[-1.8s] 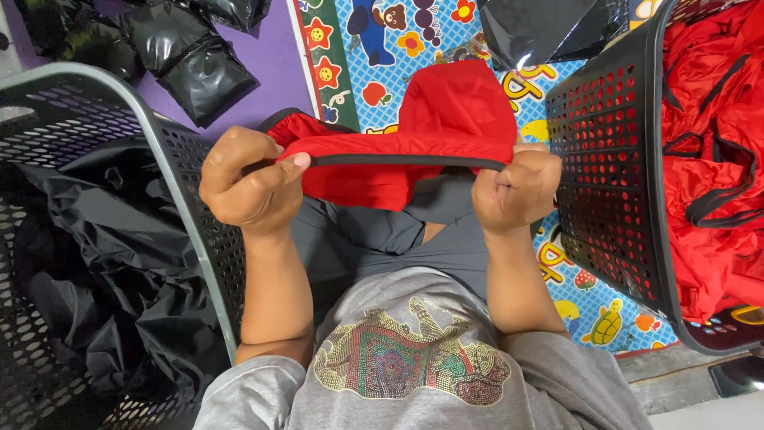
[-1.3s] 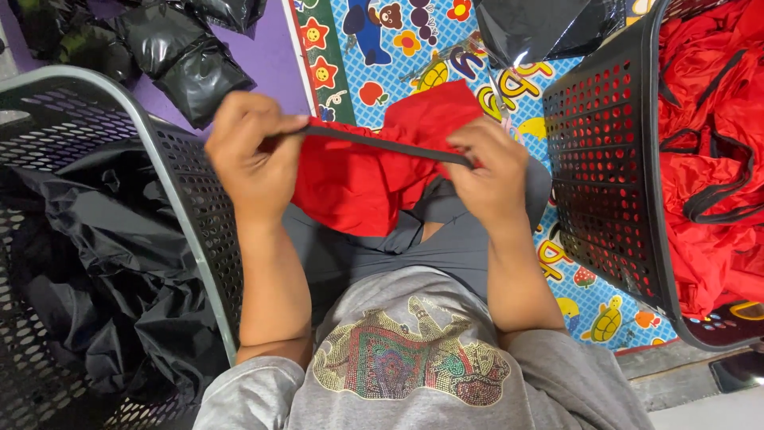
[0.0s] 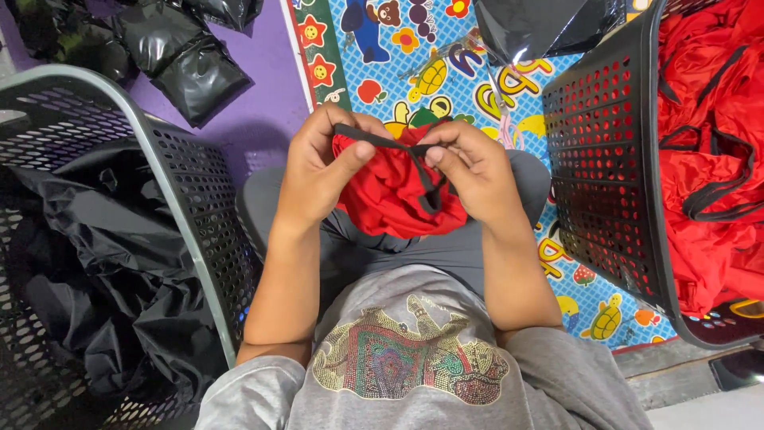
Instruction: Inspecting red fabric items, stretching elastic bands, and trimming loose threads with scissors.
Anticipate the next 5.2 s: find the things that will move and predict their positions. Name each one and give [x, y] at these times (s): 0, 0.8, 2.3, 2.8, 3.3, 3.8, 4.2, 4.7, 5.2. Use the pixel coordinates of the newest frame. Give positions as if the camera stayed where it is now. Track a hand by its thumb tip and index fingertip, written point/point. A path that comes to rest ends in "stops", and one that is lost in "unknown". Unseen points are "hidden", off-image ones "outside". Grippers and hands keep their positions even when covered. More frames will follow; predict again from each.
red fabric cover with black elastic trim: [394, 185] [385, 194] [389, 204] [400, 182] [404, 152] [407, 191] [406, 169] [418, 186] [414, 170]
left hand: [371, 149]/[355, 150] [354, 129]/[336, 143] [344, 130]/[327, 142] [384, 159]/[378, 153] [353, 157]/[333, 188] [391, 161]/[355, 129] [390, 133]/[399, 136] [410, 160]/[408, 146] [407, 163]/[402, 133]
right hand: [429, 149]/[421, 140] [439, 160]/[432, 161] [446, 163]/[436, 167] [450, 148]/[443, 161] [484, 198]/[480, 181] [461, 143]/[462, 141] [414, 162]/[433, 146] [452, 139]/[450, 138] [445, 143]/[452, 134]

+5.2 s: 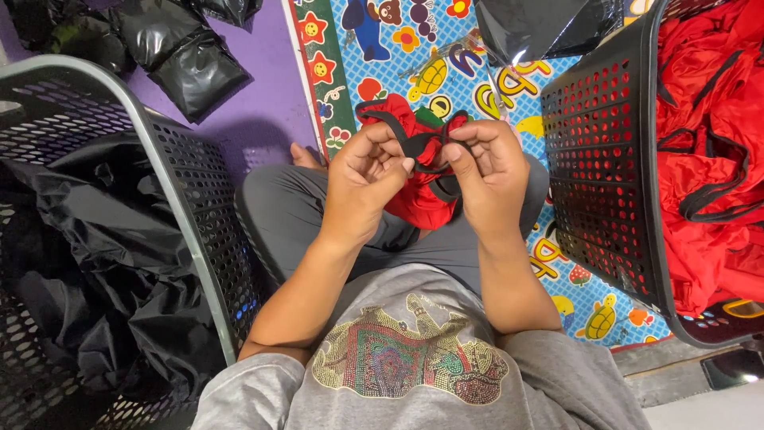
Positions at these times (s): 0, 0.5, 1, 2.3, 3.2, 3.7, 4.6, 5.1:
red fabric cover with black elastic trim: [415, 170] [392, 147] [381, 134] [414, 133] [406, 128] [399, 158] [408, 162] [415, 162]
left hand: [408, 163]/[404, 133] [399, 148]/[397, 129] [418, 163]/[408, 134] [328, 137]/[308, 121] [321, 118]/[334, 132] [267, 119]/[272, 144] [275, 130]/[287, 153] [297, 125]/[315, 150]
right hand: [447, 143]/[454, 134] [386, 189]/[398, 176] [414, 147]/[428, 128] [506, 135]/[498, 136] [479, 133]/[480, 127] [541, 136]/[526, 141] [561, 131]/[541, 142] [569, 129]/[547, 141]

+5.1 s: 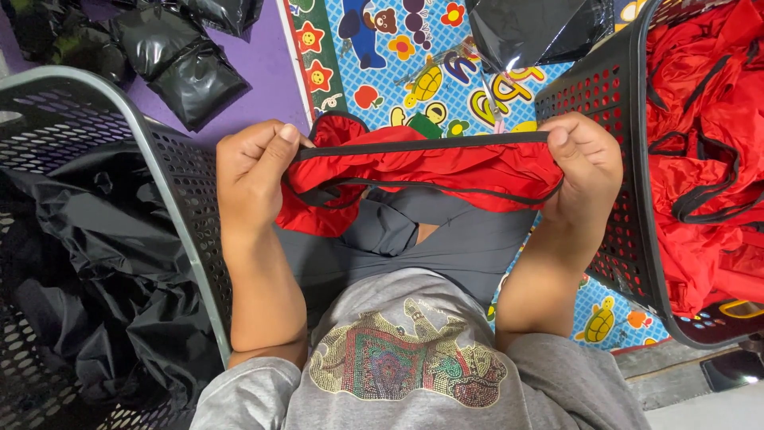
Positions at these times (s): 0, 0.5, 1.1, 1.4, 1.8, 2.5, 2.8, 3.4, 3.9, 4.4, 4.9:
red fabric cover with black elastic trim: [412, 165] [412, 151] [418, 115] [414, 114] [399, 146] [397, 151] [402, 130] [405, 129] [411, 127] [424, 140] [403, 145]
left hand: [297, 129]/[314, 153] [342, 132]/[350, 138] [377, 133]/[373, 130] [383, 127]/[385, 123] [310, 105]/[320, 119] [327, 123]/[336, 132] [405, 168]/[394, 131] [331, 139]/[334, 168] [317, 132]/[322, 172] [421, 154]/[412, 119] [349, 129]/[358, 126]
right hand: [562, 131]/[542, 143] [495, 135]/[486, 133] [461, 137]/[490, 117] [468, 122]/[482, 120] [494, 131]/[484, 144] [483, 148]/[474, 149] [467, 136]/[457, 135] [482, 128]/[499, 153] [507, 124]/[514, 150] [454, 124]/[462, 159] [465, 125]/[471, 148]

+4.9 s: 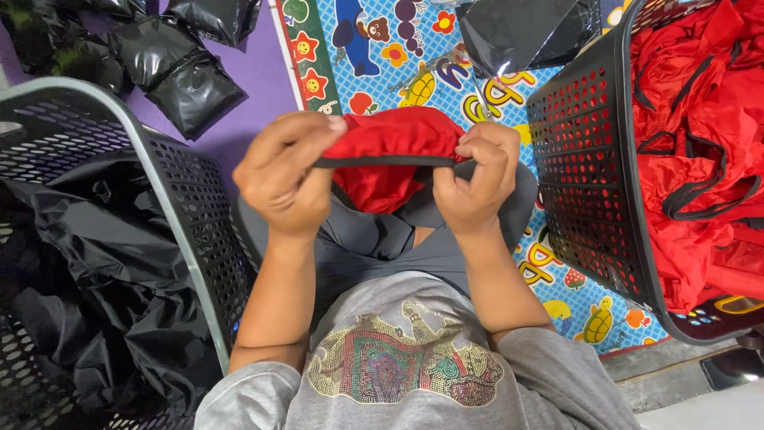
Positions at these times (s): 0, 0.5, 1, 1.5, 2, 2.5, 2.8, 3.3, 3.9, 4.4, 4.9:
red fabric cover with black elastic trim: [392, 149] [386, 149] [397, 155] [390, 161] [391, 161] [383, 158] [385, 156] [377, 145] [418, 103] [408, 177] [416, 185]
left hand: [338, 135]/[346, 132] [269, 116]/[263, 111] [283, 132]/[278, 134] [199, 114]/[221, 138] [187, 114]/[200, 134] [178, 108]/[191, 125] [170, 106]/[184, 121] [263, 104]/[281, 101] [424, 165]/[418, 144] [384, 144]/[396, 154] [399, 156]/[407, 158]
right hand: [453, 129]/[459, 152] [507, 128]/[496, 159] [469, 159]/[478, 156] [527, 142]/[514, 163] [534, 132]/[524, 158] [535, 129]/[524, 153] [536, 126]/[525, 152] [468, 135]/[452, 133] [449, 125]/[460, 96] [427, 150]/[424, 147] [446, 148]/[437, 145]

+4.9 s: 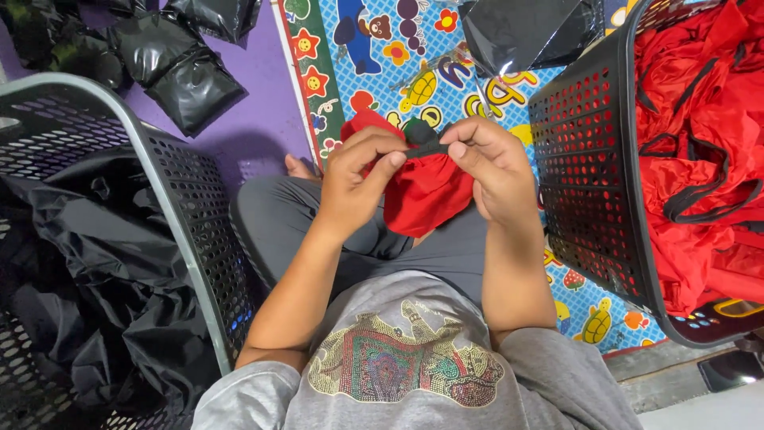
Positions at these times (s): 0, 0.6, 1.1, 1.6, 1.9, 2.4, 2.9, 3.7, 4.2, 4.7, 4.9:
red fabric cover with black elastic trim: [420, 182] [415, 185] [409, 189] [400, 189] [399, 182] [397, 189] [400, 178] [412, 147] [418, 133] [412, 132] [405, 136]
pink-handled scissors: [488, 107] [488, 107] [488, 107] [488, 107] [488, 107] [488, 107] [488, 107] [488, 107] [488, 107] [499, 106] [504, 103]
left hand: [403, 152]/[411, 155] [399, 167]/[404, 160] [397, 173]/[397, 165] [406, 167]/[399, 167] [407, 162]/[402, 165] [390, 149]/[389, 150] [378, 137]/[380, 137] [408, 133]/[396, 103] [410, 105]/[397, 78] [413, 106]/[396, 84] [400, 106]/[387, 83]
right hand: [451, 145]/[442, 142] [448, 154]/[444, 146] [440, 155]/[438, 152] [427, 151]/[422, 151] [421, 147]/[421, 150] [435, 143]/[427, 150] [405, 147]/[412, 136] [507, 96]/[508, 94] [496, 160]/[511, 150] [505, 156]/[509, 144] [520, 157]/[522, 141]

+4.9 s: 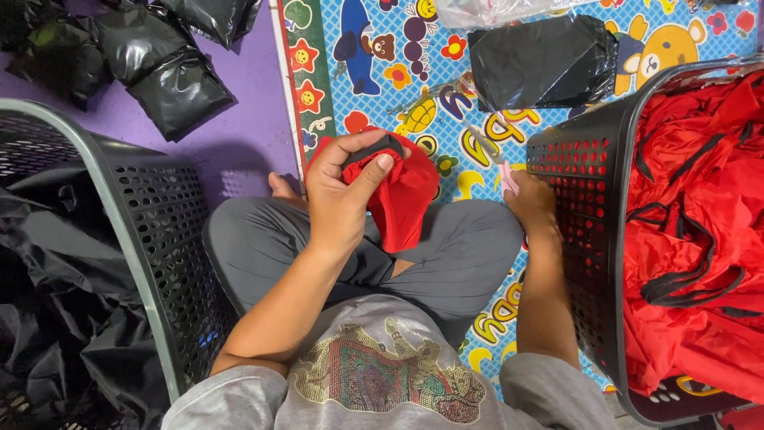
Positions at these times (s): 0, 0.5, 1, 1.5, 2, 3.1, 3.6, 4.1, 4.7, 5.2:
red fabric cover with black elastic trim: [399, 185] [398, 190] [385, 208] [386, 211] [388, 210] [394, 189] [400, 182] [398, 201] [409, 213] [418, 213]
pink-handled scissors: [499, 159] [499, 249] hidden hidden hidden [468, 142] [461, 152] hidden hidden hidden
left hand: [396, 156]/[386, 130] [392, 172]/[382, 144] [387, 190]/[382, 164] [388, 194]/[385, 167] [386, 191]/[384, 165] [369, 181]/[369, 150] [375, 188]/[370, 153] [398, 207]/[402, 171] [317, 185]/[328, 184] [302, 183]/[291, 196]
right hand: [507, 192]/[510, 176] [469, 235]/[490, 217] [466, 251]/[470, 236] [467, 251]/[469, 235] [474, 241]/[477, 233] [477, 162]/[485, 150] [472, 173]/[477, 165] [407, 203]/[417, 183] [528, 169]/[524, 172] [556, 168]/[557, 170]

